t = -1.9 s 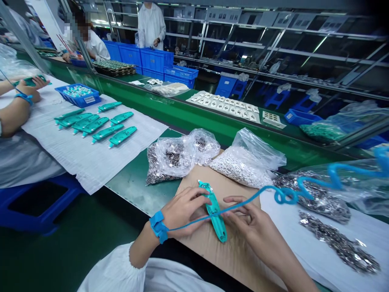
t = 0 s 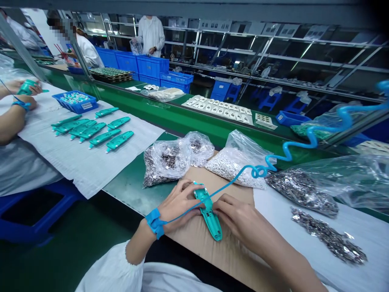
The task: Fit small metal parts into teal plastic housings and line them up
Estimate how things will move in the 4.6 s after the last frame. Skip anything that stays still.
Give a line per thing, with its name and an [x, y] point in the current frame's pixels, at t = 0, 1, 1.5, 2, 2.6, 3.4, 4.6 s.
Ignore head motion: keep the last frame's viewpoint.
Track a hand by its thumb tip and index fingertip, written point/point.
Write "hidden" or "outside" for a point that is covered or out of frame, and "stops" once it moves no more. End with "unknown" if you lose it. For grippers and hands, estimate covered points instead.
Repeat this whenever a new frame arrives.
teal plastic housing: [209, 213] [210, 213] [210, 214] [208, 215] [208, 205] [208, 210] [209, 213]
small metal contact: hidden hidden hidden hidden hidden [309, 222] [219, 233]
right hand: [219, 210]/[214, 215] [226, 212]/[215, 216] [226, 213]/[214, 216] [218, 210]/[214, 214] [316, 237]/[312, 235] [315, 228]/[311, 229] [227, 237]/[218, 241]

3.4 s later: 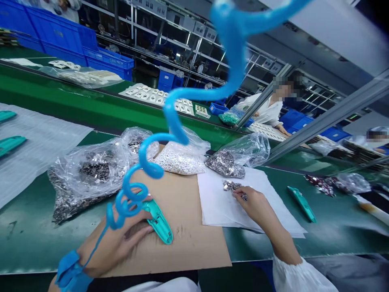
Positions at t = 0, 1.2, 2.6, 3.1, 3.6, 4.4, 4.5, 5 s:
teal plastic housing: [157, 221] [158, 224] [157, 224] [158, 227] [158, 228] stops
small wooden stick: hidden hidden hidden [191, 211] [168, 208] [169, 212] stops
small metal contact: [233, 191] [170, 242] [169, 243] [169, 247] [169, 250] hidden hidden hidden
left hand: [150, 228]/[154, 217] [153, 232]/[153, 224] [153, 235]/[153, 224] [153, 239]/[155, 225] [156, 242]/[155, 226] [154, 240]/[154, 226] [153, 241]/[155, 227] [154, 243]/[154, 230]
right hand: [236, 194]/[234, 195] [177, 242]/[169, 251] [178, 245]/[169, 250] [196, 188]/[189, 184] [172, 184]/[165, 192] [166, 190]/[162, 205] [173, 187]/[168, 200] [172, 188]/[166, 201]

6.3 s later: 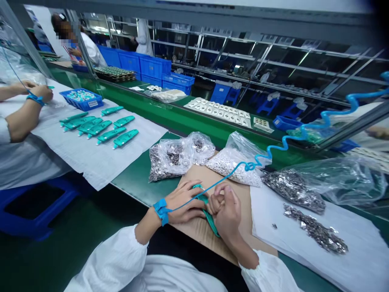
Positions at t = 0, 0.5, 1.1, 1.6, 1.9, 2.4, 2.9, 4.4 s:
teal plastic housing: [208, 213] [210, 215] [210, 212] [212, 218] stops
small wooden stick: [235, 211] [252, 225] [253, 220] [244, 214] [243, 217] [245, 220] [243, 219] [239, 225]
small metal contact: hidden [223, 229] [224, 215] [227, 222] [227, 222] [227, 222] [226, 221] hidden
left hand: [207, 217]/[206, 210] [212, 227]/[211, 206] [213, 227]/[212, 205] [219, 233]/[214, 211] stops
right hand: [233, 183]/[220, 195] [274, 206]/[253, 208] [282, 205]/[258, 205] [268, 197]/[244, 201] [269, 201]/[245, 203] [273, 205]/[248, 207] [269, 204]/[245, 206] [264, 208]/[244, 215]

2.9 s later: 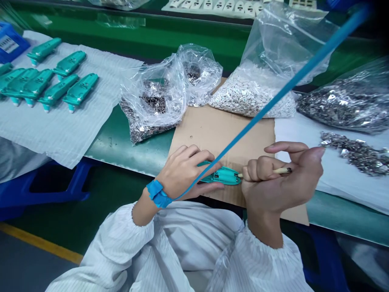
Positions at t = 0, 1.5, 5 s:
small wooden stick: [265, 173] [259, 183] hidden
left hand: [228, 189]/[221, 165] [225, 189]/[221, 166] [77, 94]/[67, 87]
right hand: [322, 144]/[271, 156] [315, 155]/[269, 168] [272, 56]/[267, 66]

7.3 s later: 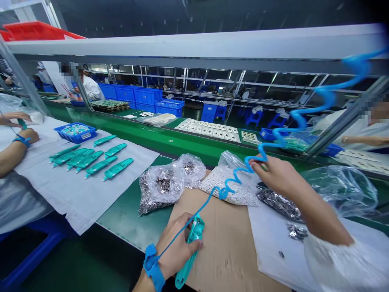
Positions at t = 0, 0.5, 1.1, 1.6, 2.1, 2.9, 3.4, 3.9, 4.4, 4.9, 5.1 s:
teal plastic housing: [190, 250] [200, 247] [201, 251] [205, 253] [206, 255] [207, 253] [210, 247] [208, 242] stops
small wooden stick: hidden [244, 241] [237, 241] [241, 248] [243, 251] [240, 251] [236, 247] [232, 245] [231, 246] [230, 245] [227, 242]
small white plastic part: hidden [223, 229] [214, 227] [218, 233] hidden hidden hidden hidden hidden hidden hidden
left hand: [199, 245]/[198, 224] [214, 239]/[210, 223] [212, 239]/[213, 226] [210, 230]/[210, 224] [217, 252]/[217, 228] [221, 259]/[220, 225] [223, 263]/[223, 230] [214, 248]/[218, 222] [214, 241]/[214, 222] [215, 246]/[218, 224] [214, 245]/[217, 221]
right hand: [254, 168]/[252, 171] [221, 226]/[218, 226] [215, 228]/[216, 227] [216, 232]/[217, 235] [217, 236]/[218, 238] [217, 238]/[218, 242] [216, 234]/[220, 247] [216, 228]/[219, 241] [213, 227]/[212, 236] [215, 228]/[217, 241] [215, 227]/[216, 238]

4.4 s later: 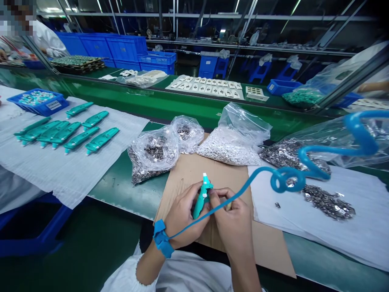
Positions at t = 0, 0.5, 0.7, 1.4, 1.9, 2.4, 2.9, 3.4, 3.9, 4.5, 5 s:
teal plastic housing: [201, 203] [203, 206] [203, 204] [200, 204] [201, 206] [199, 208] [200, 204] [199, 212] [200, 206] [200, 209] [209, 212]
small wooden stick: [229, 206] [228, 206] [224, 203] [228, 212] [230, 213] [224, 219] [222, 217] [225, 217] hidden hidden [286, 217]
small metal contact: [278, 205] [278, 205] [278, 205] [278, 205] [278, 205] [278, 205] [278, 205] [278, 205] [272, 206] [267, 207] [260, 205]
left hand: [210, 203]/[211, 185] [211, 208]/[215, 187] [210, 207]/[214, 185] [209, 201]/[210, 186] [210, 201]/[215, 188] [210, 199]/[215, 190] [210, 199]/[215, 194] [207, 199]/[210, 185] [203, 189]/[199, 175] [187, 204]/[201, 202] [200, 214]/[208, 212]
right hand: [209, 191]/[209, 198] [211, 192]/[214, 203] [211, 191]/[213, 200] [210, 194]/[205, 196] [209, 196]/[207, 198] [209, 195]/[208, 198] [206, 193]/[210, 200] [211, 191]/[206, 198] [285, 205]/[282, 202] [272, 211]/[267, 208] [263, 209]/[261, 205]

